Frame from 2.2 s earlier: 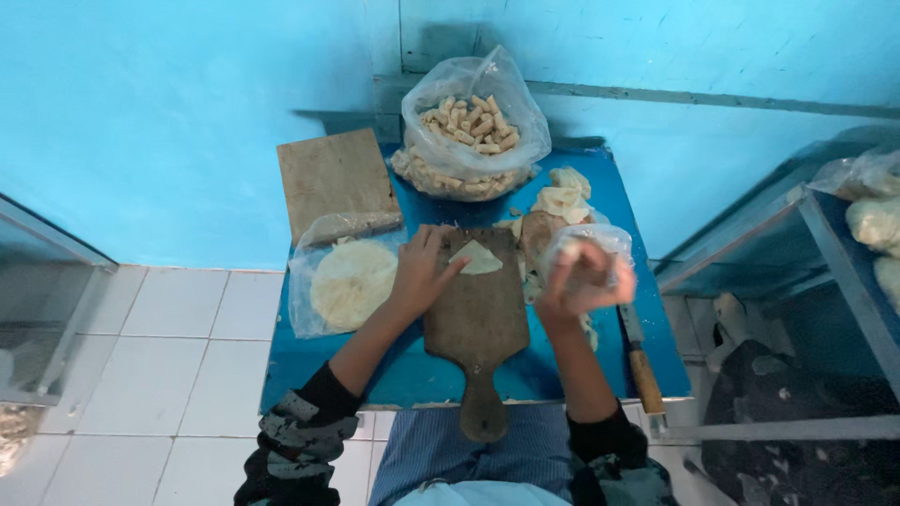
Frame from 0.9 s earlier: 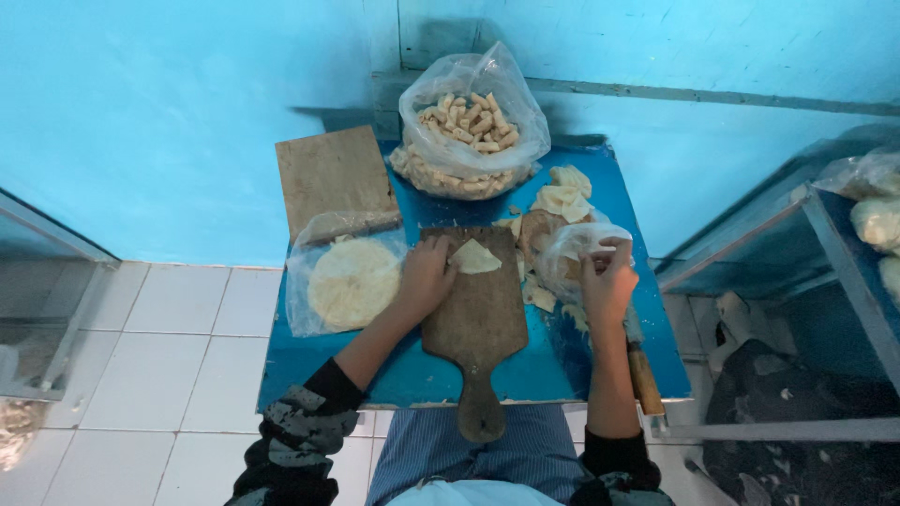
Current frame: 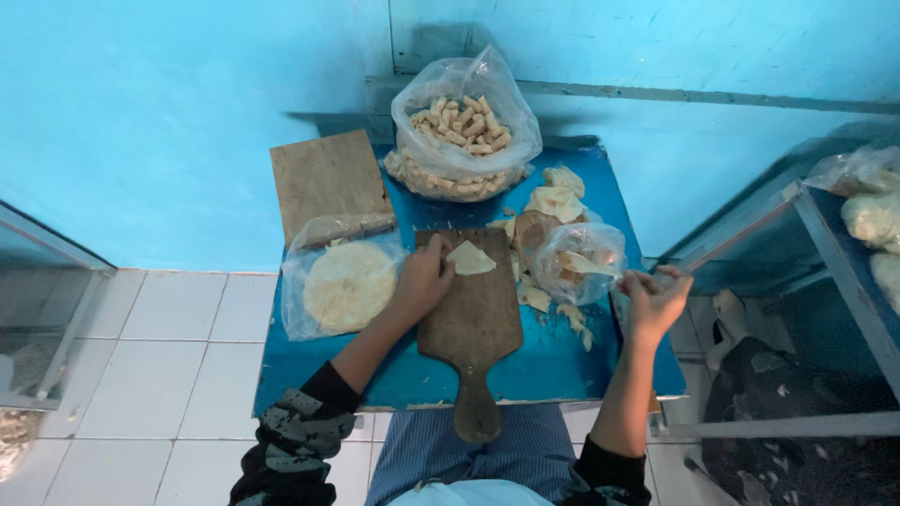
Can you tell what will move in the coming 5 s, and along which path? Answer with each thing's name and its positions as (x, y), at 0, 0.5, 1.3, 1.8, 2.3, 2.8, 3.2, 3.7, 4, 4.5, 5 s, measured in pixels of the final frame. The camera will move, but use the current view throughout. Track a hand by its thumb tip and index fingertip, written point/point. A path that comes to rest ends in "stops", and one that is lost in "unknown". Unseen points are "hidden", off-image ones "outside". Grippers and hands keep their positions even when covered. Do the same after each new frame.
small plastic spoon: (591, 268) (530, 260) (507, 268) (613, 261) (571, 262) stops
left hand: (452, 264)/(447, 250) (450, 264)/(449, 249) (452, 257)/(449, 245) (459, 263)/(459, 256) (460, 265)/(461, 259) (459, 264)/(463, 253) (460, 267)/(462, 259) stops
right hand: (631, 271)/(661, 268) (573, 260)/(600, 248) (511, 278)/(508, 271) (646, 268)/(662, 268) (492, 266)/(500, 239) (479, 259)/(481, 227) (474, 274)/(476, 234) (476, 270)/(476, 238) (476, 269)/(476, 240) (473, 273)/(470, 245) (475, 263)/(469, 233)

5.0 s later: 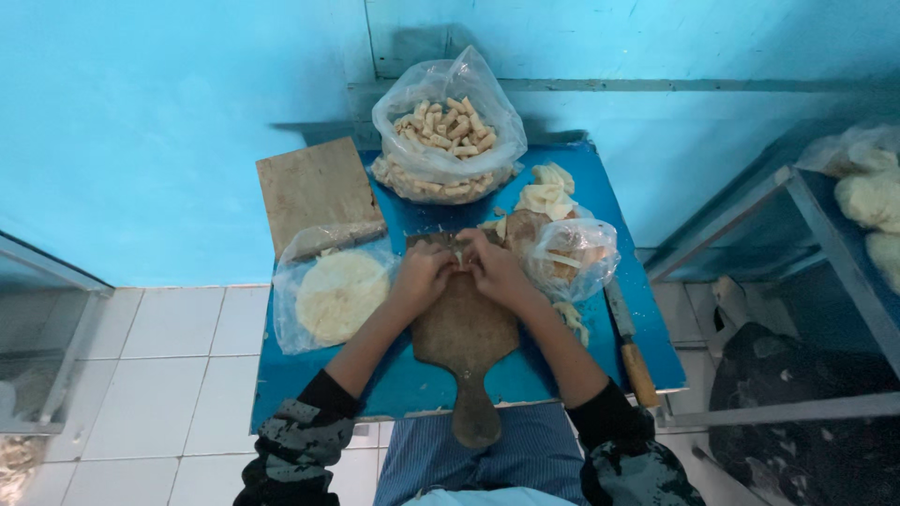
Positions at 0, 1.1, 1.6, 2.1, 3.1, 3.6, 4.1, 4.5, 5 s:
clear plastic sheet: (333, 287) (333, 287) (333, 287) (333, 287) (344, 288) (333, 332) (333, 369) (355, 366) (357, 371)
left hand: (450, 270)/(453, 265) (448, 269)/(452, 257) (444, 260)/(450, 242) (433, 241)/(429, 224) (346, 240)/(328, 217) (313, 391)/(315, 390) (284, 437)/(287, 415) (367, 397)/(363, 389) (335, 382)/(331, 373)
right hand: (468, 266)/(460, 235) (466, 263)/(456, 232) (471, 265)/(455, 229) (461, 252)/(457, 218) (455, 300)/(444, 257) (435, 285)/(425, 258) (382, 332)/(355, 315) (378, 320)/(343, 292) (347, 332)/(318, 301)

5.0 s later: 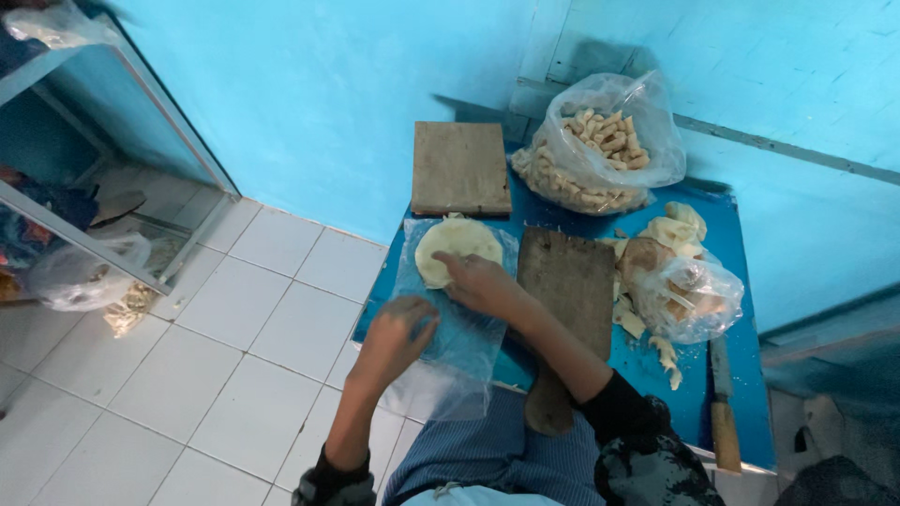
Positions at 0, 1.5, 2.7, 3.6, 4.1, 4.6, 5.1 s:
stack of round pastry wrappers: (458, 254) (459, 258) (415, 283) (287, 311) (250, 344) (352, 340) (462, 304)
clear plastic sheet: (453, 323) (454, 317) (415, 351) (444, 291) (444, 287) (438, 244) (438, 238)
left hand: (432, 325)/(430, 316) (443, 306)/(417, 270) (410, 290)/(410, 273) (253, 338)/(254, 303) (219, 379)/(215, 340) (313, 362)/(321, 328) (440, 291)/(436, 275)
right hand: (448, 289)/(436, 253) (484, 250)/(502, 209) (418, 308)/(426, 244) (496, 215)/(512, 182) (476, 372)/(415, 326) (480, 231)/(472, 170) (615, 400)/(634, 339)

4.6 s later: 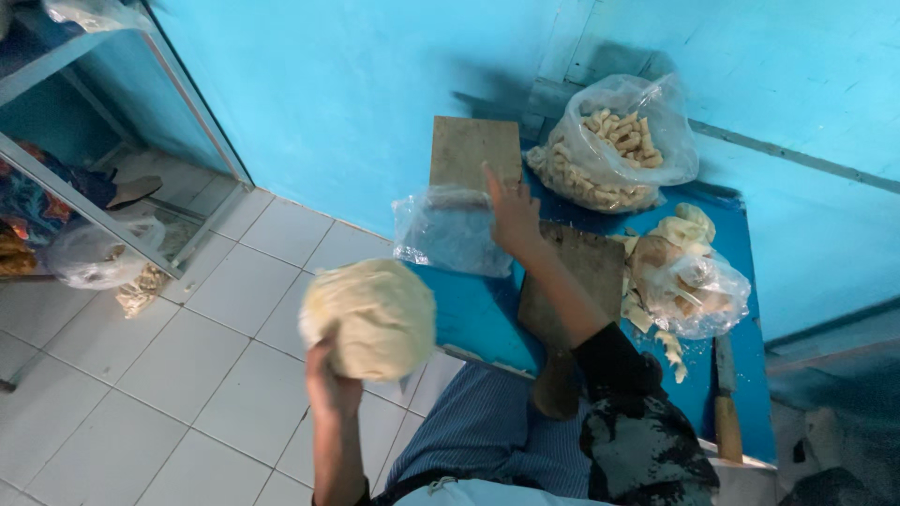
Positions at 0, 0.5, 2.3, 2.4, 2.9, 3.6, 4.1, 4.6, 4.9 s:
stack of round pastry wrappers: (368, 319) (475, 293) (466, 297) (466, 297) (466, 297) (468, 293) (467, 273) (545, 256) (566, 297)
left hand: (330, 340)/(338, 309) (453, 280)/(449, 265) (455, 377)/(450, 367) (450, 385)/(445, 375) (462, 419)/(460, 410) (471, 341)/(471, 298) (451, 280)/(449, 275) (513, 248)/(522, 256) (546, 302)/(551, 315)
right hand: (493, 224)/(489, 163) (623, 385)/(644, 326) (595, 427)/(606, 417) (595, 437)/(606, 426) (588, 485)/(594, 461) (534, 445)/(536, 399) (593, 394)/(609, 368) (551, 300)/(583, 256) (562, 325)/(596, 293)

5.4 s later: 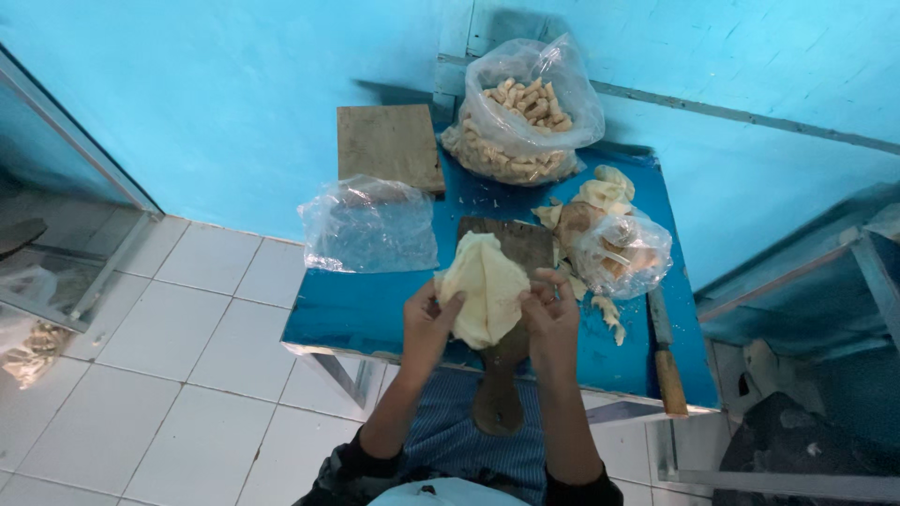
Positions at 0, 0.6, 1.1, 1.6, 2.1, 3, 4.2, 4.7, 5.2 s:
stack of round pastry wrappers: (478, 288) (467, 309) (423, 301) (400, 311) (392, 311) stops
single round pastry wrapper: (505, 288) (509, 312) (515, 301) (542, 330) (539, 242) (508, 286) stops
single round pastry wrapper: hidden hidden hidden hidden hidden hidden (394, 283) (340, 203) (469, 314)
left hand: (463, 293)/(463, 278) (448, 311)/(451, 293) (379, 288)/(393, 271) (407, 267)/(389, 247) (507, 249)/(502, 243) (415, 356)/(416, 319) (385, 262)/(384, 258) (331, 200)/(338, 191) (489, 329)/(490, 326)
right hand: (523, 297)/(537, 272) (503, 310)/(538, 260) (546, 288)/(566, 253) (555, 310)/(562, 254) (552, 261)/(564, 216) (540, 349)/(518, 320) (448, 381)/(413, 349) (448, 363)/(427, 332) (500, 339)/(533, 306)

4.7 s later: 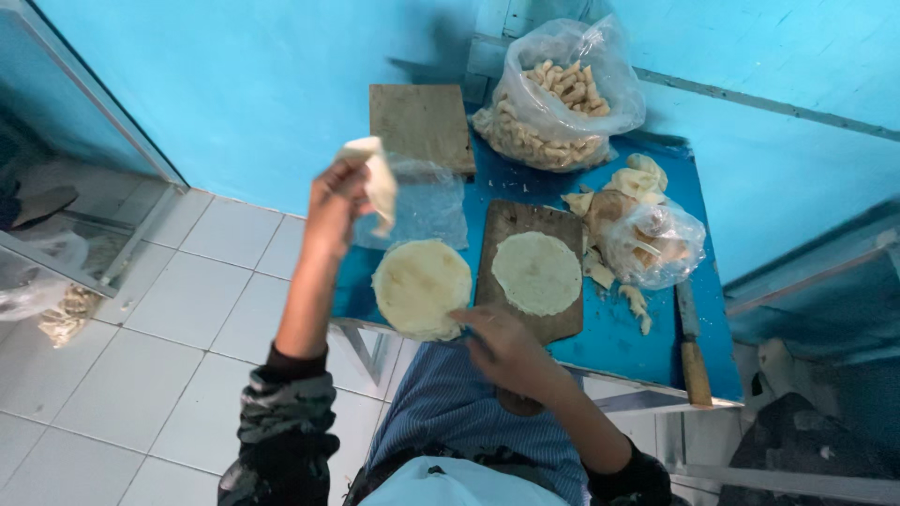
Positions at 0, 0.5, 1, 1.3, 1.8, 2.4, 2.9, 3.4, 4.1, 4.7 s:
single round pastry wrapper: (374, 180) (499, 296) (525, 316) (520, 317) (521, 338) (521, 369) (512, 371) (489, 321) (539, 374) (532, 280)
single round pastry wrapper: hidden hidden (540, 332) (546, 326) (545, 340) (538, 375) (550, 353) (580, 341) (600, 407) (548, 255)
left hand: (365, 177)/(372, 169) (518, 311)/(519, 308) (526, 316)/(517, 312) (520, 317)/(511, 305) (520, 334)/(517, 311) (521, 349)/(518, 337) (525, 337)/(514, 325) (458, 288)/(438, 284) (549, 387)/(592, 351) (508, 261)/(511, 257)
right hand: (475, 342)/(456, 311) (530, 322)/(565, 290) (554, 320)/(583, 296) (556, 320)/(588, 287) (555, 329)/(591, 306) (540, 346)/(586, 299) (570, 343)/(601, 316) (632, 336)/(661, 321) (583, 372)/(604, 274) (579, 280)/(575, 235)

